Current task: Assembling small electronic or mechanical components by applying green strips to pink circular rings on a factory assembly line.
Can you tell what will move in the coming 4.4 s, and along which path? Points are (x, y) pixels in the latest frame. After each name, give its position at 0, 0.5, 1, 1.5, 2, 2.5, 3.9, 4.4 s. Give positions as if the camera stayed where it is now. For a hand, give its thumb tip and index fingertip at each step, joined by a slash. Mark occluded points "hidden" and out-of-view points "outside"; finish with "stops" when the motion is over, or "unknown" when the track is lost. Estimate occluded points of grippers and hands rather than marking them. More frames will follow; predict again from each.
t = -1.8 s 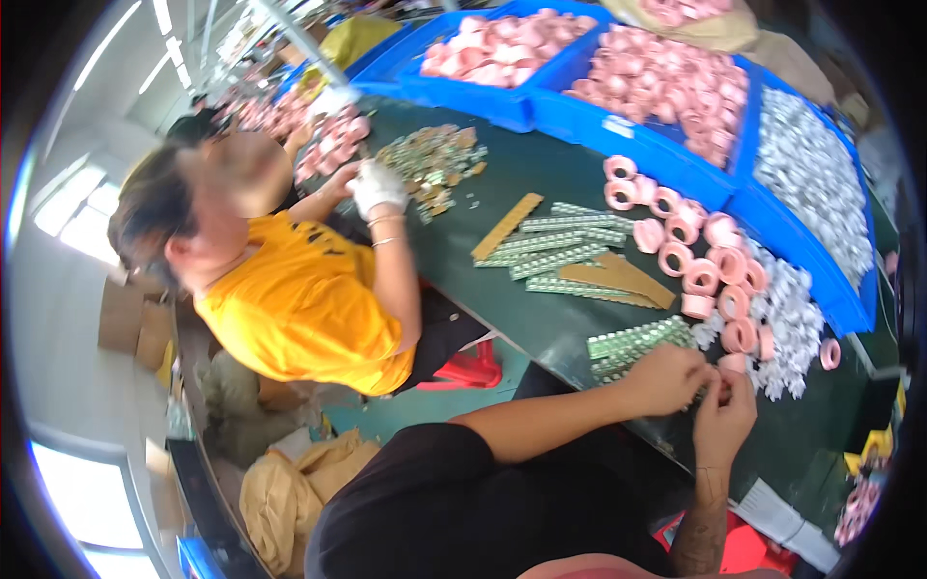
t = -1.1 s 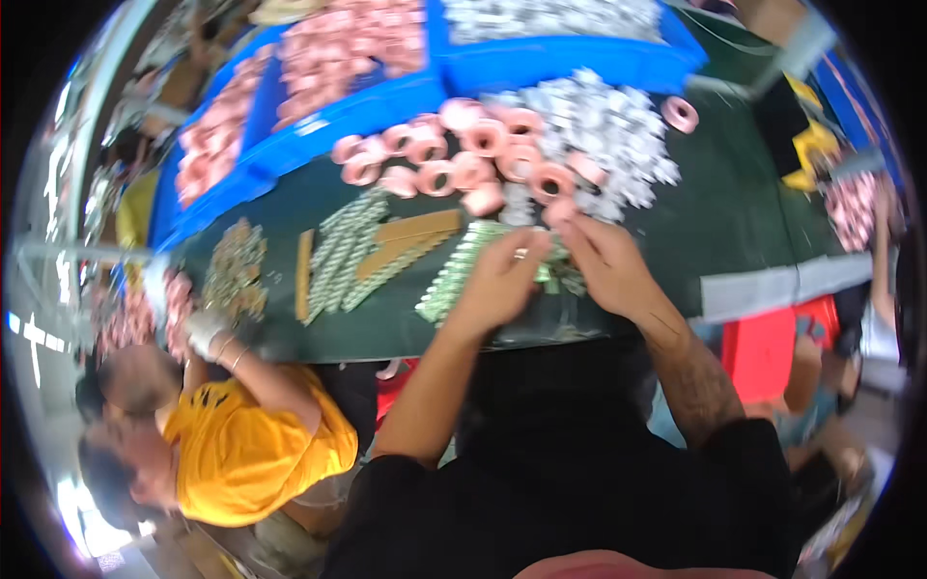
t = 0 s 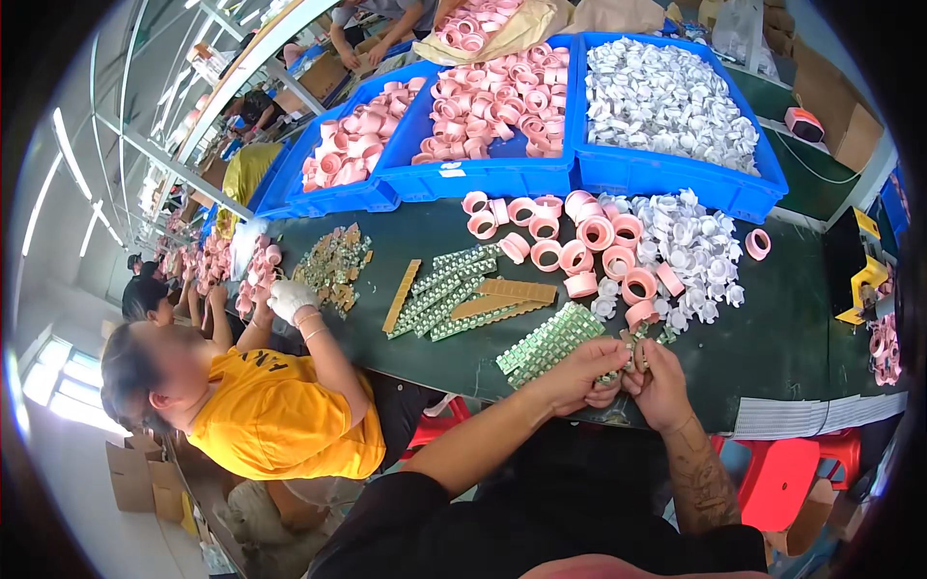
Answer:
green circuit board strip: (626, 356) (600, 343) (610, 335) (612, 330) (616, 310) (617, 326) (624, 342) hidden
left hand: (625, 352)/(621, 371) (618, 355)/(608, 331) (611, 297)/(622, 299) (600, 313)/(606, 326) (609, 309)/(609, 315) (614, 297)/(623, 311) (626, 353)/(619, 352) (576, 345)/(560, 332)
right hand: (648, 339)/(633, 358) (649, 343)/(665, 361) (623, 327)/(624, 340) (622, 329)/(628, 336) (620, 323)/(630, 333) (631, 298)/(625, 320) (652, 340)/(661, 359) (661, 340)/(673, 354)

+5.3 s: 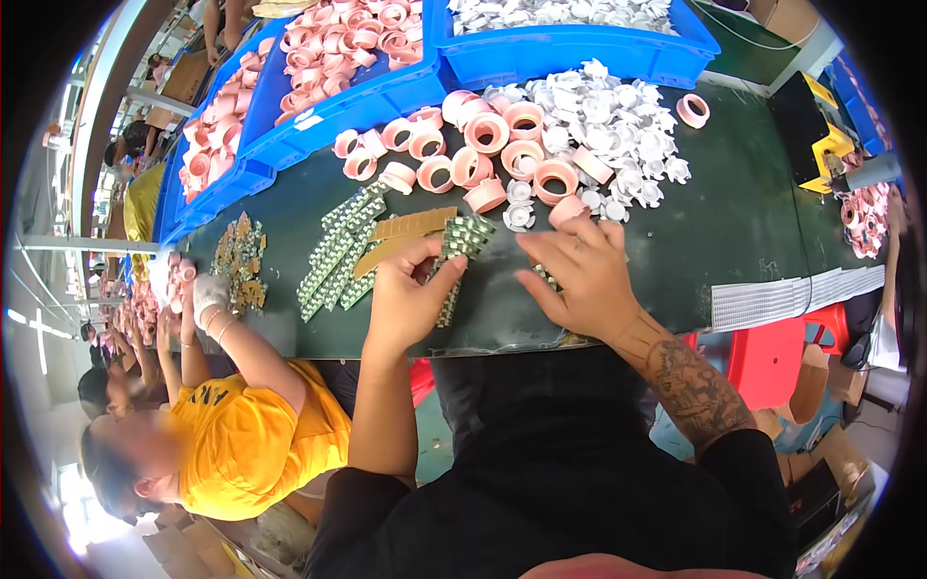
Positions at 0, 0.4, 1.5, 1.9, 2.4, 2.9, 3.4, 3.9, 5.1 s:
green circuit board strip: (458, 261) (505, 269) (496, 244) (517, 281) (491, 268) (504, 268) (510, 277) (522, 253) (498, 228)
left hand: (463, 262)/(457, 251) (518, 260)/(521, 253) (509, 244)/(486, 181) (540, 261)/(539, 268) (501, 245)/(508, 247) (525, 253)/(513, 216) (515, 263)/(523, 264) (524, 268)/(519, 267) (476, 194)/(514, 220)
right hand: (524, 274)/(526, 243) (518, 219)/(538, 234) (530, 214)/(548, 225) (527, 227)/(551, 249) (542, 248)/(574, 259) (511, 222)/(533, 257) (521, 219)/(521, 258) (533, 215)/(550, 248) (498, 202)/(505, 216)

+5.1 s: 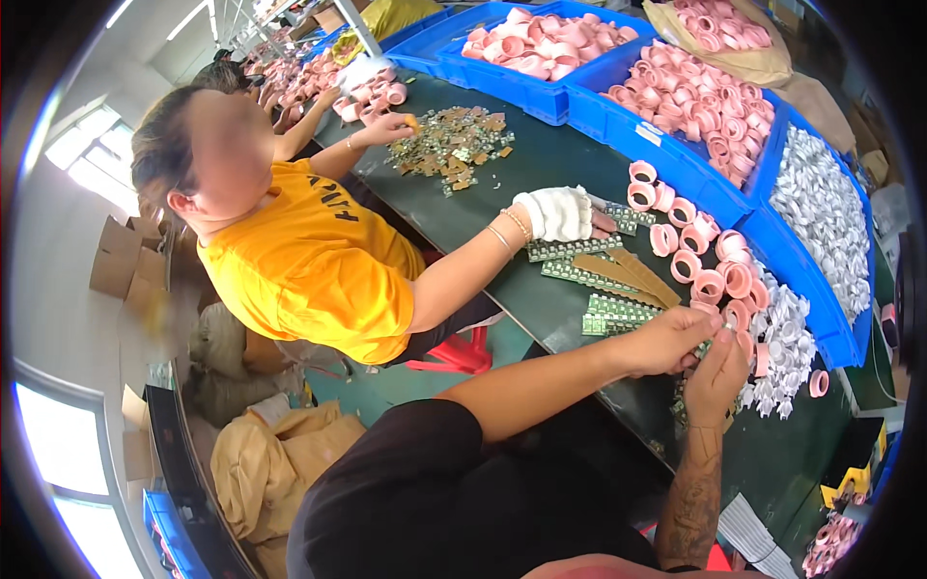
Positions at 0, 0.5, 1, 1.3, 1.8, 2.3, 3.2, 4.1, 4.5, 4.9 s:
green circuit board strip: (616, 326) (616, 326) (616, 326) (616, 326) (616, 326) (616, 326) (616, 326) (620, 341) (648, 347) (674, 353)
left hand: (719, 314)/(715, 349) (718, 318)/(703, 345) (735, 351)/(731, 373) (687, 319)/(696, 331) (752, 360)/(738, 377) (694, 313)/(689, 334) (680, 327)/(674, 319) (654, 366)/(655, 348) (685, 390)/(681, 387) (685, 384)/(686, 379)
right hand: (723, 332)/(708, 340) (718, 341)/(700, 357) (736, 370)/(720, 370) (684, 352)/(679, 359) (753, 385)/(733, 387) (689, 365)/(693, 371) (722, 395)/(733, 389) (758, 478)/(763, 469) (703, 396)/(705, 392) (697, 394)/(706, 382)

